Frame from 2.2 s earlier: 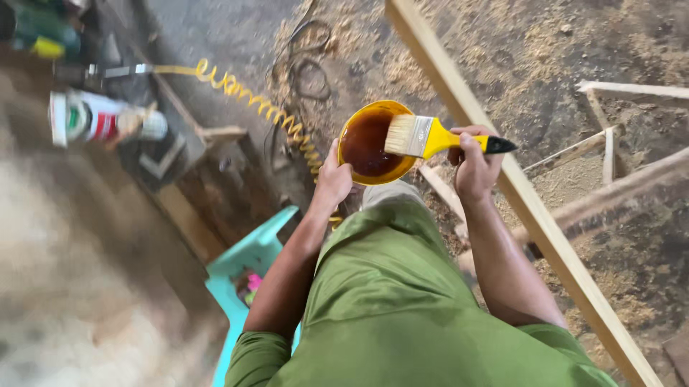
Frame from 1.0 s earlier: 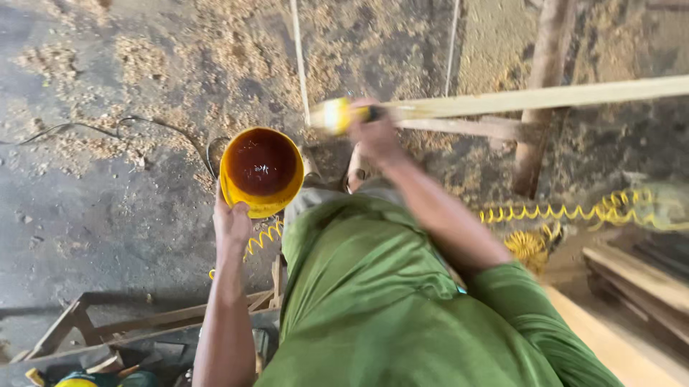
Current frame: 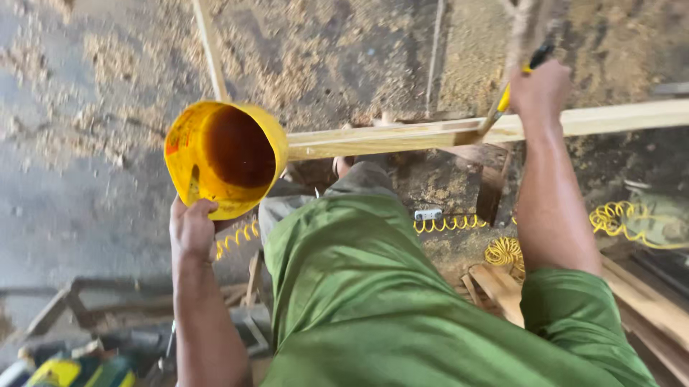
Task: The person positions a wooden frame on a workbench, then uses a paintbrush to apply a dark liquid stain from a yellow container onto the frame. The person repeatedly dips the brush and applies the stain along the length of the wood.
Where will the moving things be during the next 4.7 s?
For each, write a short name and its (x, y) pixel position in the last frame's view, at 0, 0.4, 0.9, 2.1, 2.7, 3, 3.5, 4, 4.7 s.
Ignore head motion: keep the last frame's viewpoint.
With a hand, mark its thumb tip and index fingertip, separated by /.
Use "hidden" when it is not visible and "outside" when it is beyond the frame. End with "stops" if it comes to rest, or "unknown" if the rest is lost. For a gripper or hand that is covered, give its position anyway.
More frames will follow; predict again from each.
yellow plastic container: (226, 159) (184, 169) (146, 147) (152, 119) (168, 127) (174, 126) (174, 132) (169, 127) (168, 133)
yellow-handled paintbrush: (506, 97) (283, 105) (331, 104) (163, 96) (223, 109) (294, 94) (321, 103) (327, 109) (353, 112)
left hand: (210, 202)/(207, 171) (181, 214)/(171, 186) (138, 190)/(129, 161) (127, 154)/(94, 119) (138, 158)/(107, 121) (141, 161)/(120, 130) (149, 172)/(132, 135) (147, 169)/(135, 133) (144, 173)/(140, 137)
right hand: (499, 77)/(505, 85) (292, 88)/(299, 95) (329, 91)/(328, 96) (160, 102)/(166, 93) (230, 105)/(232, 105) (310, 82)/(309, 82) (320, 86)/(327, 87) (336, 90)/(345, 94) (361, 101)/(370, 103)

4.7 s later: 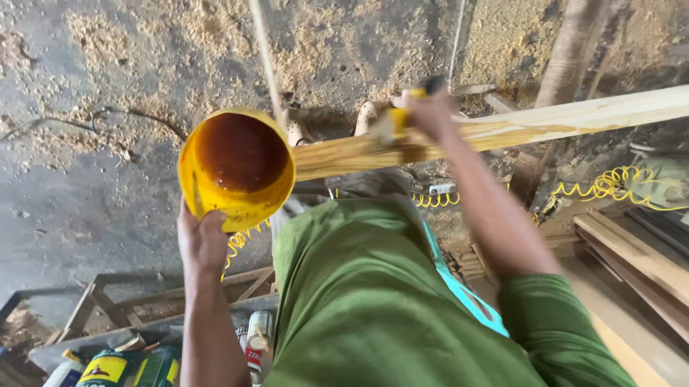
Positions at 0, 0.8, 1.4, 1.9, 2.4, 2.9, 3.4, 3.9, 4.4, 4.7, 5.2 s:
yellow plastic container: (237, 169) (331, 141) (350, 135) (339, 119) (303, 114) (308, 117) (294, 140) (270, 157) (306, 127) (317, 122) (374, 106)
yellow-handled paintbrush: (401, 115) (530, 106) (439, 116) (500, 108) (467, 135) (421, 147) (445, 92) (424, 114) (408, 113) (532, 108) (501, 111)
left hand: (221, 214)/(210, 176) (323, 188)/(315, 163) (344, 184)/(335, 156) (326, 171)/(314, 140) (286, 169)/(278, 125) (288, 169)/(282, 126) (280, 195)/(270, 158) (268, 213)/(256, 178) (290, 184)/(284, 146) (295, 173)/(294, 136) (349, 153)/(350, 116)
right hand: (410, 104)/(419, 105) (538, 89)/(541, 89) (449, 103)/(453, 108) (511, 90)/(512, 93) (476, 128)/(475, 123) (446, 141)/(443, 138) (460, 73)/(462, 75) (434, 97)/(435, 109) (426, 98)/(430, 95) (545, 93)/(556, 92) (518, 91)/(529, 89)

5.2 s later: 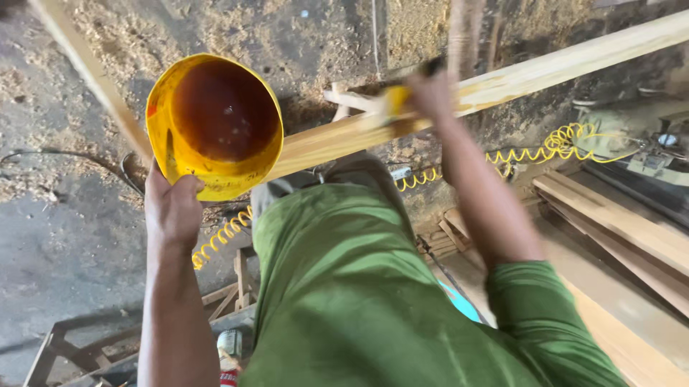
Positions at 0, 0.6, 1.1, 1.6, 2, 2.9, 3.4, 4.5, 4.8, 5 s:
yellow plastic container: (215, 127) (310, 113) (324, 113) (343, 103) (360, 94) (383, 81) (383, 87) (211, 301) (204, 307) (218, 286)
yellow-handled paintbrush: (399, 98) (368, 88) (490, 45) (464, 56) (506, 63) (459, 69) (559, 63) (222, 220) (334, 161) (486, 123)
left hand: (196, 182)/(191, 142) (303, 164)/(297, 140) (316, 162)/(308, 133) (332, 150)/(319, 114) (347, 140)/(339, 105) (372, 126)/(362, 94) (368, 133)/(359, 96) (219, 343)/(198, 322) (215, 345)/(195, 324) (224, 327)/(207, 303)
right hand: (411, 75)/(422, 71) (380, 70)/(385, 78) (488, 31)/(492, 39) (470, 40)/(480, 44) (514, 39)/(517, 42) (473, 56)/(473, 57) (554, 55)/(561, 58) (220, 220)/(224, 219) (332, 163)/(334, 165) (499, 119)/(503, 121)

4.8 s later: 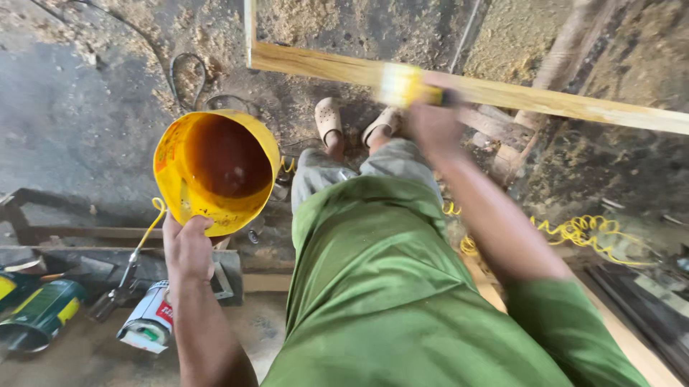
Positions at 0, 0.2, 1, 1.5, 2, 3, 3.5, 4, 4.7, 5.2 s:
yellow plastic container: (216, 172) (241, 158) (440, 75) (526, 74) (544, 63) (652, 103) (674, 120) (662, 116) (633, 140) outside
yellow-handled paintbrush: (415, 88) (574, 121) outside outside (610, 122) outside outside outside outside outside
left hand: (208, 218)/(198, 186) (227, 203)/(221, 170) (412, 111)/(420, 84) (502, 112)/(502, 84) (514, 96)/(522, 68) (611, 106)/(625, 51) (642, 141)/(638, 100) (639, 152)/(646, 115) (617, 177)/(623, 150) outside
right hand: (411, 90)/(413, 92) (591, 120)/(595, 123) outside outside (621, 138)/(622, 135) outside outside outside outside outside

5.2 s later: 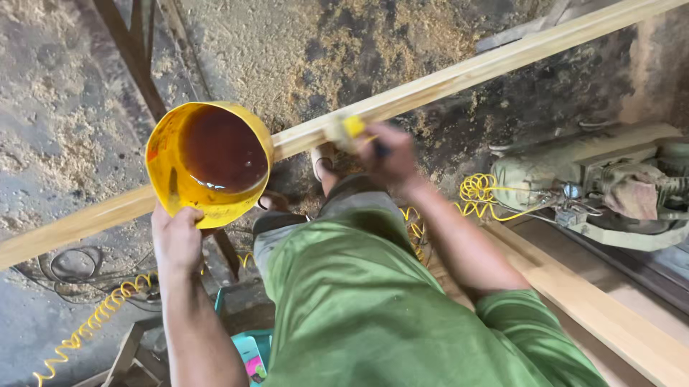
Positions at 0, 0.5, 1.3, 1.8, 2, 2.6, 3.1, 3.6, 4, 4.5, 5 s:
yellow plastic container: (209, 163) (268, 144) (205, 168) (105, 173) (102, 164) (69, 158) (54, 188) (22, 230) (20, 223) (38, 209) (68, 158)
yellow-handled paintbrush: (355, 131) (418, 115) (319, 91) (134, 147) (148, 125) (214, 122) (331, 69) (195, 144) (244, 96) (381, 80) (287, 117)
left hand: (194, 211)/(192, 185) (250, 187)/(250, 162) (184, 214)/(152, 187) (100, 216)/(46, 193) (87, 211)/(44, 186) (69, 210)/(39, 179) (58, 240)/(37, 216) (33, 281)/(18, 262) (27, 277)/(12, 256) (43, 262)/(28, 244) (63, 210)/(50, 177)
right hand: (361, 142)/(363, 140) (417, 123)/(419, 121) (340, 89)/(337, 88) (124, 147)/(133, 141) (154, 109)/(155, 110) (217, 98)/(220, 99) (329, 47)/(332, 51) (185, 124)/(198, 128) (241, 72)/(245, 72) (381, 51)/(383, 60) (294, 98)/(308, 93)

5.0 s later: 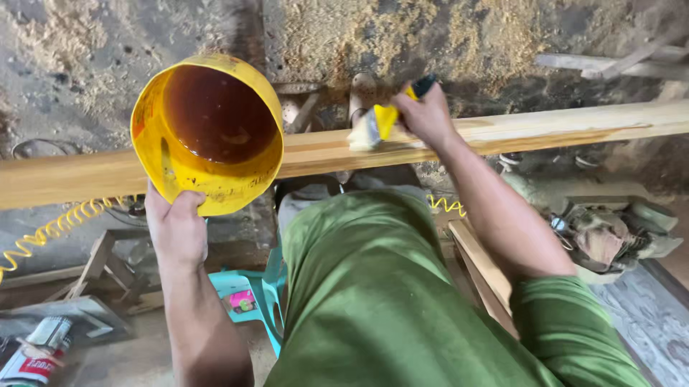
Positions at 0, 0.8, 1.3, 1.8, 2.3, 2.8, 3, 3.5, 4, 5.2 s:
yellow plastic container: (207, 134) (337, 111) (385, 111) (395, 109) (396, 106) (400, 104) (395, 105) (341, 124) (234, 146) (69, 250)
yellow-handled paintbrush: (389, 114) (420, 106) (519, 105) (560, 103) (469, 102) (662, 105) (540, 105) (570, 102) (340, 115) (297, 121)
left hand: (197, 194)/(186, 153) (322, 166)/(323, 136) (364, 159)/(365, 129) (379, 158)/(380, 130) (380, 157)/(382, 134) (381, 155)/(384, 128) (372, 157)/(373, 127) (319, 177)/(314, 137) (226, 205)/(212, 167) (92, 308)/(78, 271)
right hand: (407, 100)/(417, 96) (435, 87)/(434, 97) (515, 94)/(523, 100) (568, 84)/(585, 84) (484, 97)/(490, 99) (668, 90)/(687, 101) (540, 91)/(540, 100) (569, 93)/(581, 98) (339, 99)/(349, 99) (300, 105)/(310, 106)

